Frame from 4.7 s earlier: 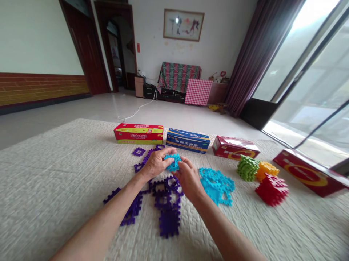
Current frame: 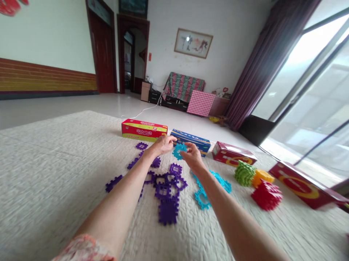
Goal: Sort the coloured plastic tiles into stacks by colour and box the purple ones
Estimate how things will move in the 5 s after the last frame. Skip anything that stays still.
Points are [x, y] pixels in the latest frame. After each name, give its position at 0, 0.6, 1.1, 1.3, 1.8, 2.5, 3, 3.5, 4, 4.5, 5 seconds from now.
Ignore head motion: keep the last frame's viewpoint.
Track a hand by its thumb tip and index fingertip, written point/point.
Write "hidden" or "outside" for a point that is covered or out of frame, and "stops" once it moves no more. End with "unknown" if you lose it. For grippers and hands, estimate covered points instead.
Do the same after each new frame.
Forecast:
pile of light blue tiles: [213, 188] [216, 187] [210, 185] [213, 187] [218, 191] [218, 194] [212, 192] [217, 194] [217, 196] [216, 196] [217, 199]
left hand: [172, 144]/[177, 141] [209, 178]/[208, 168] [210, 179]/[203, 168] [212, 183]/[209, 172] [218, 185]/[215, 176] [212, 178]/[212, 174] [197, 171]/[195, 167] [212, 170]/[212, 170] [213, 171]/[214, 170] [208, 166]/[210, 165] [207, 164]/[208, 162]

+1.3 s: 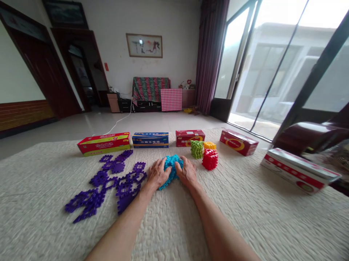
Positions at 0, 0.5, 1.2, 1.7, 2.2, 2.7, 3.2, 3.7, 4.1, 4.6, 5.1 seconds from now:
pile of light blue tiles: [172, 169] [172, 170] [171, 172] [168, 173] [170, 173] [170, 174] [169, 174] stops
left hand: [169, 166]/[167, 158] [171, 166]/[170, 159] [166, 162]/[168, 159] [155, 162]/[156, 159] [168, 156]/[171, 156] [168, 157]/[171, 155] [166, 154]/[169, 153] [166, 153]/[168, 151] [159, 150]/[161, 148] [162, 151]/[165, 149] [167, 154]/[170, 153]
right hand: [177, 162]/[180, 157] [179, 161]/[180, 156] [178, 161]/[178, 158] [177, 161]/[177, 158] [181, 158]/[180, 157] [175, 159]/[175, 154] [174, 160]/[173, 156] [176, 157]/[173, 158] [175, 160]/[174, 157] [173, 165]/[170, 158] [182, 156]/[183, 152]

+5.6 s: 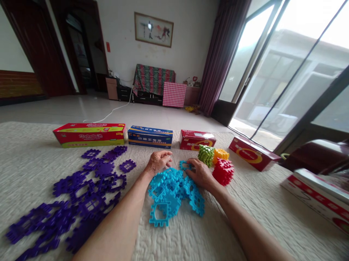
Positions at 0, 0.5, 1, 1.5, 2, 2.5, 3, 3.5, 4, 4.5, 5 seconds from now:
light blue square tile: hidden hidden hidden [173, 174] [177, 160] [182, 154] [182, 161] stops
left hand: [171, 158]/[173, 155] [171, 159]/[174, 156] [169, 155]/[170, 152] [168, 153]/[168, 151] [168, 153]/[168, 151] [169, 154]/[169, 151] [169, 154]/[169, 152] [169, 155]/[170, 152] [169, 155]/[170, 152] [165, 152]/[165, 149] [165, 151]/[165, 148]
right hand: [188, 170]/[185, 164] [187, 167]/[182, 164] [184, 166]/[179, 164] [171, 177]/[170, 171] [182, 160]/[178, 158] [187, 157]/[183, 154] [190, 166]/[182, 160] [184, 165]/[181, 157] [183, 166]/[179, 158] [181, 165]/[177, 162] [177, 177]/[173, 170]

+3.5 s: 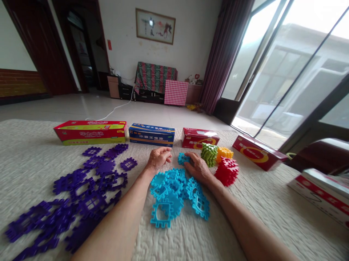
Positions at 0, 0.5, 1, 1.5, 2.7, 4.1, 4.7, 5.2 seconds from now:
light blue square tile: hidden hidden hidden [174, 173] [184, 159] stops
light blue square tile: hidden hidden hidden hidden hidden [177, 175] [178, 170] [199, 179]
right hand: [187, 163]/[184, 155] [185, 165]/[181, 157] [183, 164]/[180, 161] [179, 176]/[175, 169] [180, 158]/[187, 153] [177, 178]/[175, 171] [185, 170]/[182, 173] [202, 175]/[200, 171]

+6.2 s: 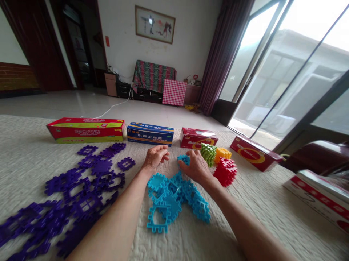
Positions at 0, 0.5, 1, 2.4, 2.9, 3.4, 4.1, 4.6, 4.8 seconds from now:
light blue tile with round hole: hidden hidden hidden [199, 180] [199, 183] [199, 183] [185, 158] stops
right hand: [181, 161]/[186, 155] [180, 164]/[186, 156] [189, 178]/[189, 171] [200, 179]/[197, 172] [197, 188]/[199, 175] [198, 187]/[198, 175] [183, 159]/[187, 152] [187, 182]/[183, 175] [186, 200]/[180, 182]

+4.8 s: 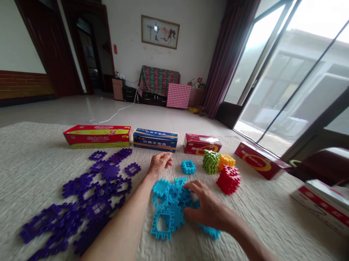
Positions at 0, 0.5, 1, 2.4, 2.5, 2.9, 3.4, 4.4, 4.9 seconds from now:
light blue window tile: hidden [188, 195] [187, 196] [196, 187] [196, 187] [196, 188] [191, 169] [188, 166] [188, 166]
light blue cut-out tile: hidden hidden hidden hidden hidden hidden [185, 198] [184, 197] [192, 188]
right hand: [189, 207]/[183, 189] [190, 199]/[186, 194] [198, 197]/[189, 192] [202, 179]/[203, 189] [203, 179]/[201, 185] [199, 196]/[193, 185] [195, 176]/[189, 167] [193, 208]/[180, 193] [200, 194]/[190, 183]

